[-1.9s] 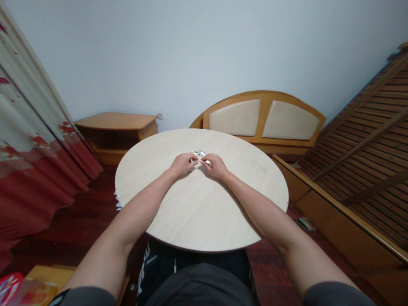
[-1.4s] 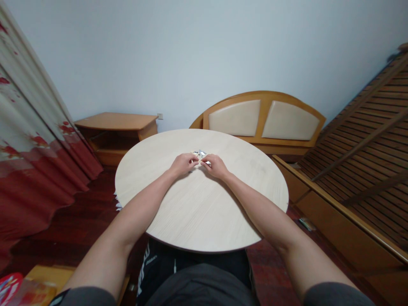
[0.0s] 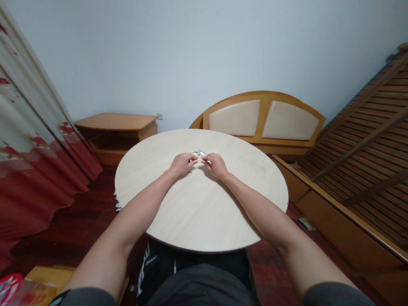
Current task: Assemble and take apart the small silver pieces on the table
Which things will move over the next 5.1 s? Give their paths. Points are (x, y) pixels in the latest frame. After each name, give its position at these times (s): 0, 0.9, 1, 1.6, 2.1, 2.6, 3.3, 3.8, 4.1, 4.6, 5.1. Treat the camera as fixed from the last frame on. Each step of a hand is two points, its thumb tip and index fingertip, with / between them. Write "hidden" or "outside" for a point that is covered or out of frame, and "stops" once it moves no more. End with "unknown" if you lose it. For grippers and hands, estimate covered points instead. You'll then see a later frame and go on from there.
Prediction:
small silver piece: hidden hidden hidden hidden (202, 154) (202, 154) (204, 154) (221, 157) (222, 158) (217, 158) (199, 163)
left hand: (197, 162)/(198, 162) (197, 161)/(198, 161) (196, 161)/(197, 161) (189, 163)/(189, 163) (189, 163)/(189, 162) (189, 165)/(191, 165) (189, 164)/(191, 165) (188, 163)/(191, 164) (190, 164)/(191, 165) (191, 160)/(191, 160) (197, 164)/(198, 165)
right hand: (202, 161)/(200, 163) (202, 161)/(200, 162) (201, 160)/(200, 161) (203, 162)/(202, 163) (208, 162)/(203, 156) (203, 165)/(199, 156) (205, 162)/(202, 156) (224, 162)/(219, 156) (226, 162)/(221, 160) (219, 160)/(216, 158) (202, 166)/(198, 165)

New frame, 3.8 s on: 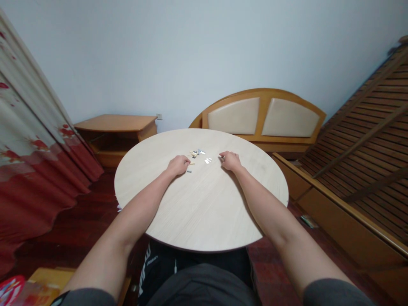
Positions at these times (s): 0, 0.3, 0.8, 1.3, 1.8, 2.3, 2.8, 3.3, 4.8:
small silver piece: (220, 156) (222, 157) (216, 157) (198, 162) (197, 163) (197, 164) (197, 164) (194, 167) (192, 170)
left hand: (188, 163)/(190, 164) (189, 164)/(191, 164) (190, 160)/(190, 160) (196, 164)/(197, 165) (196, 163)/(196, 164) (196, 163)/(195, 165) (195, 165)/(196, 165) (193, 168)/(193, 169) (191, 172)/(190, 173)
right hand: (224, 161)/(219, 155) (225, 161)/(220, 159) (219, 159)/(215, 157) (201, 165)/(197, 164) (198, 161)/(198, 165) (198, 163)/(198, 165) (199, 165)/(196, 166) (196, 167)/(195, 169) (192, 172)/(193, 173)

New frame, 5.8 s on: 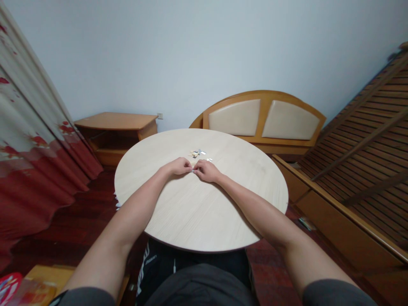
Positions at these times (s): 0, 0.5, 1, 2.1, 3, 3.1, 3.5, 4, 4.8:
flat shiny silver piece: (203, 153) (203, 153) (203, 153) (204, 153) (218, 159) (218, 158) (216, 159) (215, 157) (198, 158)
left hand: (193, 171)/(189, 174) (193, 171)/(189, 173) (193, 171)/(190, 173) (187, 167)/(187, 168) (188, 164)/(190, 165) (188, 164)/(190, 164) (192, 164)/(192, 164) (190, 163)/(191, 162) (197, 160)/(195, 162)
right hand: (194, 171)/(193, 172) (194, 171)/(193, 172) (196, 171)/(193, 172) (204, 150)/(203, 154) (220, 161)/(217, 158) (220, 161)/(217, 157) (220, 162)/(215, 159) (216, 158)/(211, 155) (200, 157)/(198, 161)

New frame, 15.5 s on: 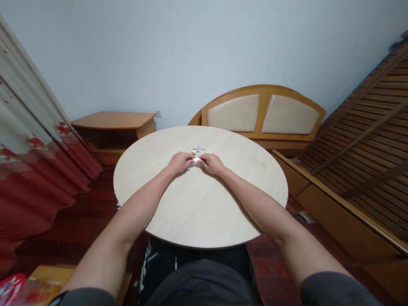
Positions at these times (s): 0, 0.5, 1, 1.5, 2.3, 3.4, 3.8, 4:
flat shiny silver piece: (196, 160) (197, 157) (196, 156) (197, 158) (207, 158) hidden hidden hidden
right hand: (199, 161)/(197, 163) (199, 159)/(196, 161) (199, 158)/(195, 157) (198, 161)/(195, 158) (209, 156)/(208, 157) (198, 162)/(196, 160) (195, 159)/(194, 158) (195, 159)/(193, 156)

